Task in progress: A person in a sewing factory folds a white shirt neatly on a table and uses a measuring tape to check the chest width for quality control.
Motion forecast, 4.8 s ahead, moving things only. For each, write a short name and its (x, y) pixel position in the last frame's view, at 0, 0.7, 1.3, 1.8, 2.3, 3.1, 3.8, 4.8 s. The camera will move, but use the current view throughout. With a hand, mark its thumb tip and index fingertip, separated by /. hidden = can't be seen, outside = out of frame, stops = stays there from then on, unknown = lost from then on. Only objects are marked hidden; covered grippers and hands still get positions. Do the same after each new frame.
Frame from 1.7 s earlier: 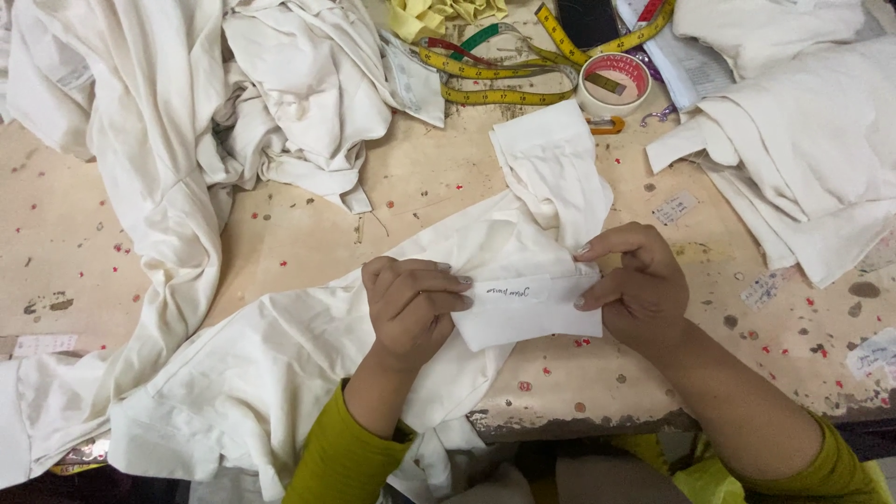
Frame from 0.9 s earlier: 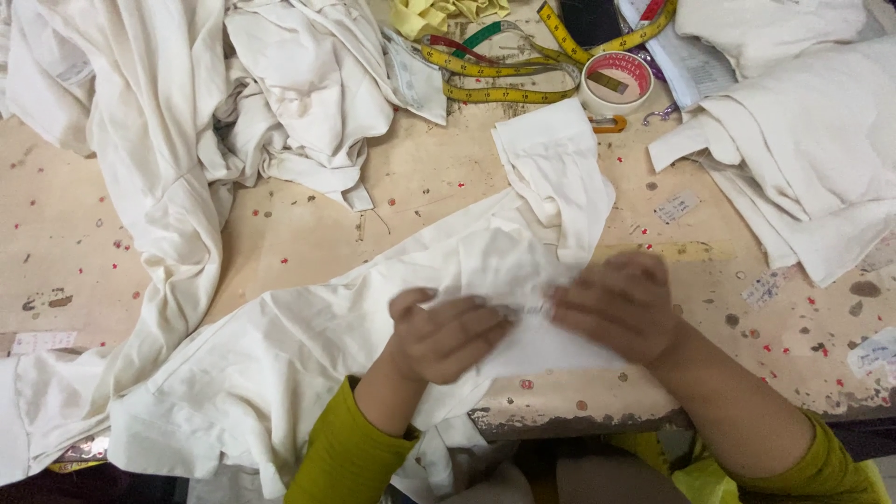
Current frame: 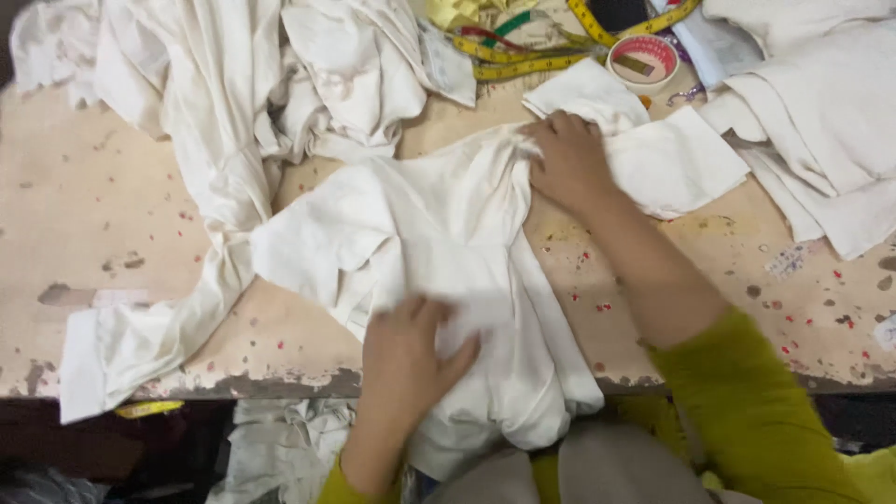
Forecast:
white collared shirt: (455, 266) (474, 270) (502, 259) (502, 246) (473, 179) (478, 173) (477, 195) (492, 207)
left hand: (481, 331)/(455, 313) (337, 208)/(356, 174) (293, 191)/(307, 222) (381, 311)/(356, 321) (357, 284)/(315, 252) (359, 242)/(351, 271) (397, 366)/(411, 343) (373, 220)/(357, 230)
right hand: (525, 162)/(516, 141) (670, 133)/(644, 105) (751, 117)/(729, 91) (732, 126)/(718, 94) (731, 127)/(724, 99) (726, 128)/(716, 110) (452, 350)/(443, 344) (457, 345)/(443, 348)

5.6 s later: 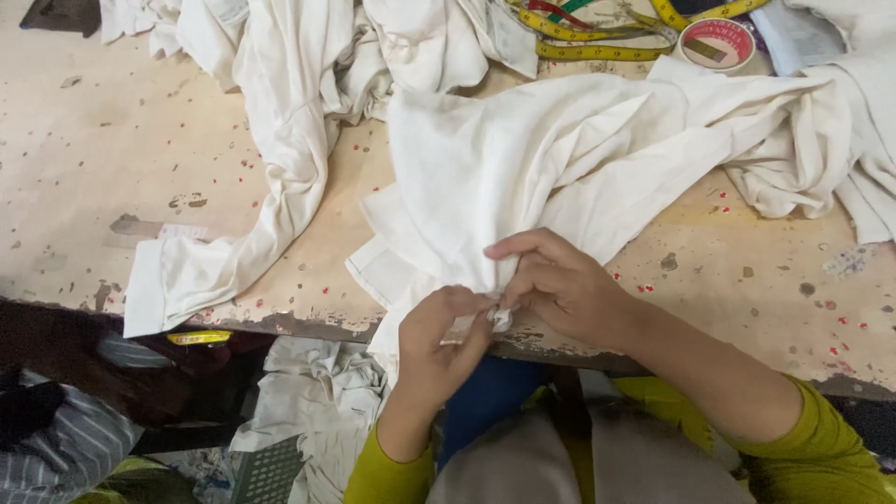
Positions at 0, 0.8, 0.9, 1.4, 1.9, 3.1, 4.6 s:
white collared shirt: (539, 175) (498, 208) (495, 215) (485, 221) (562, 194) (525, 244) (501, 270)
left hand: (487, 313)/(487, 303) (296, 308)/(288, 297) (293, 306)/(285, 295) (483, 273)/(455, 195) (193, 136)/(204, 121) (461, 346)/(465, 356) (614, 241)/(562, 270)
right hand: (506, 297)/(508, 305) (652, 232)/(658, 205) (643, 222)/(632, 189) (579, 202)/(573, 194) unknown

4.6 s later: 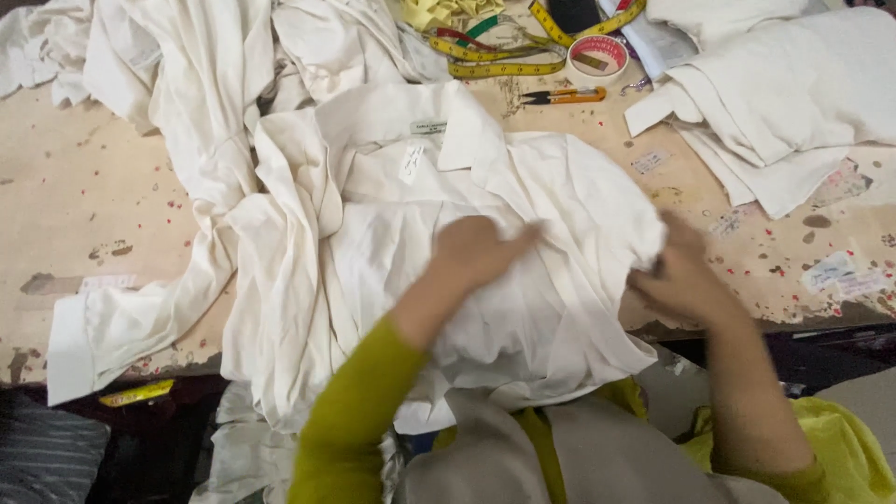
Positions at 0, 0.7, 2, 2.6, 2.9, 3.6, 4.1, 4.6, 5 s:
white collared shirt: (441, 266) (453, 264) (455, 252) (444, 259) (437, 252) (455, 243) (476, 229) (480, 242) (463, 252)
left hand: (531, 224)/(494, 258) (436, 199)/(425, 184) (435, 217)/(428, 187) (505, 247)/(496, 260) (478, 245)/(484, 240) (444, 327)/(426, 279) (534, 330)/(510, 258) (489, 313)/(484, 277) (356, 243)/(324, 219)
right hand: (625, 279)/(643, 220) (572, 216)/(572, 163) (470, 99)/(468, 90) (506, 112)/(504, 118) (493, 152)/(459, 136) (488, 138)/(478, 100) (635, 181)/(651, 128) (524, 150)/(535, 153) (364, 109)/(366, 111)

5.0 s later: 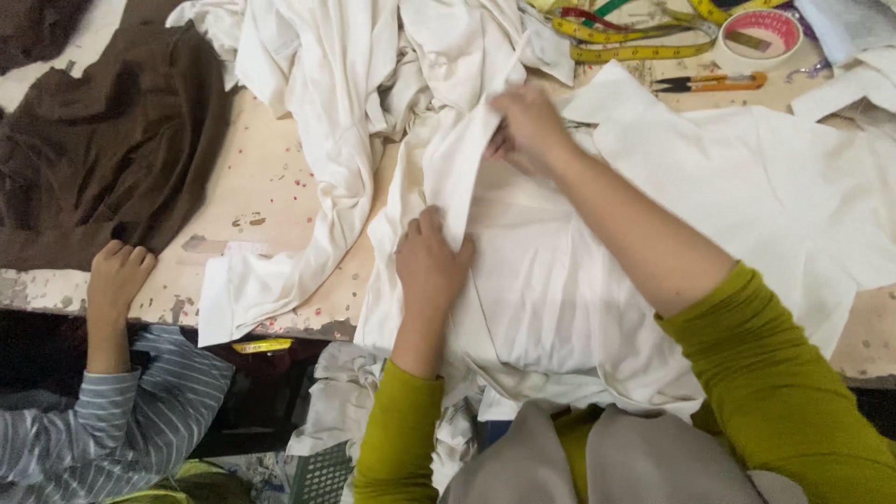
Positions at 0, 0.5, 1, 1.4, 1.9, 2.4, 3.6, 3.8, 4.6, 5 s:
white collared shirt: (574, 259) (572, 249) (610, 268) (616, 269) (621, 268) (617, 266) (617, 242) (617, 244) (646, 247) (638, 264)
left hand: (464, 241)/(435, 214) (516, 333)/(501, 267) (474, 301)/(430, 281) (314, 154)/(309, 145) (346, 226)/(335, 219) (570, 239)/(568, 209) (601, 142)/(605, 138) (601, 139)/(605, 135) (606, 147)/(611, 144) (620, 207)/(618, 162)
right hand: (486, 105)/(486, 106) (569, 25)/(577, 38) (606, 202)/(603, 158) (619, 315)/(585, 277) (631, 324)/(591, 285) (641, 260)/(626, 220) (635, 136)/(630, 131) (635, 136)/(630, 131) (688, 371)/(647, 340) (737, 333)/(725, 306)

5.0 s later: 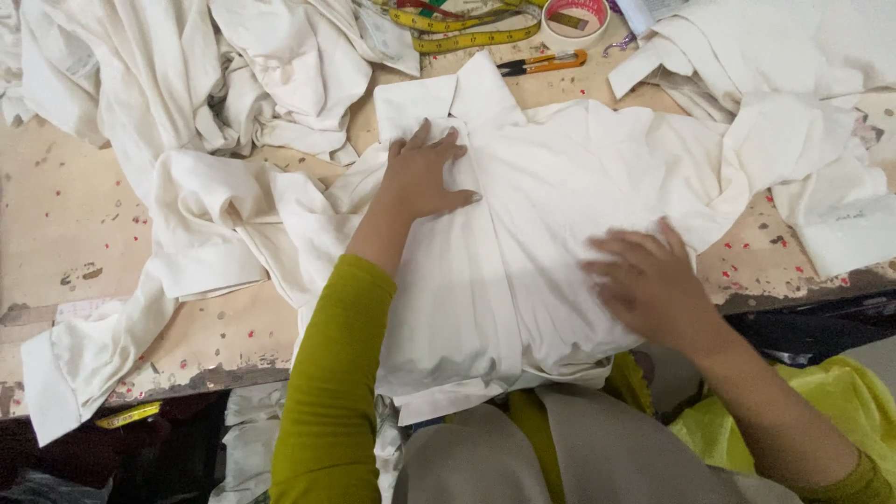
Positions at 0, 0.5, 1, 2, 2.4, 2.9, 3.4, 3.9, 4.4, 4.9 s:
left hand: (471, 193)/(463, 148) (468, 188)/(461, 147) (468, 203)/(462, 149) (505, 275)/(474, 200) (503, 276)/(472, 203) (499, 275)/(478, 201) (501, 280)/(479, 202) (391, 266)/(355, 210) (276, 302)/(290, 300) (309, 360)/(306, 359)
right hand: (587, 293)/(575, 271) (504, 357)/(493, 352) (506, 360)/(496, 354) (714, 240)/(740, 208) (727, 280)/(719, 277) (659, 223)/(683, 160) (547, 229)/(542, 220) (451, 238)/(446, 194) (451, 241)/(447, 191) (464, 231)/(460, 181)

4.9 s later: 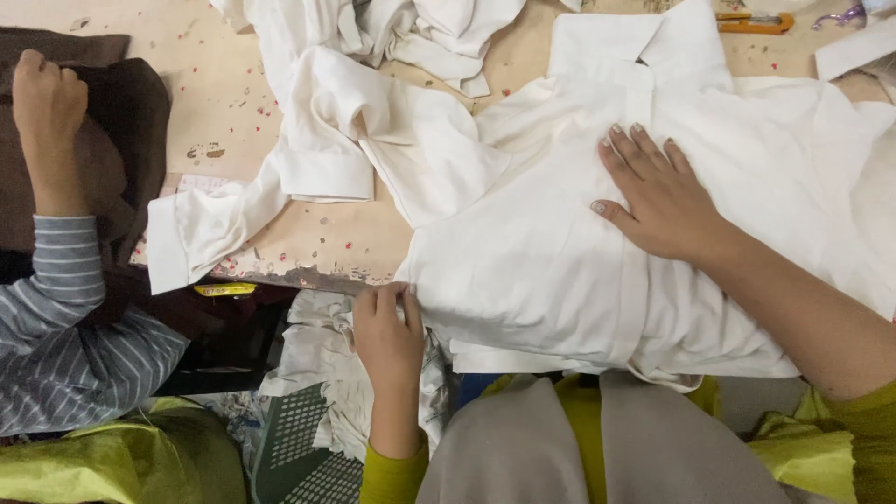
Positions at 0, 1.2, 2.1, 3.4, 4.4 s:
yellow measuring tape with red and green sections: outside outside outside (620, 261) (722, 182)
left hand: (404, 291)/(402, 289) (422, 238)/(407, 219) (667, 321)/(659, 251) (558, 284)/(593, 251) (571, 229)/(564, 165)
right hand: (594, 202)/(603, 146) (600, 204)/(607, 148) (583, 148)/(609, 90) (762, 356)/(716, 327) (717, 205)/(750, 148)

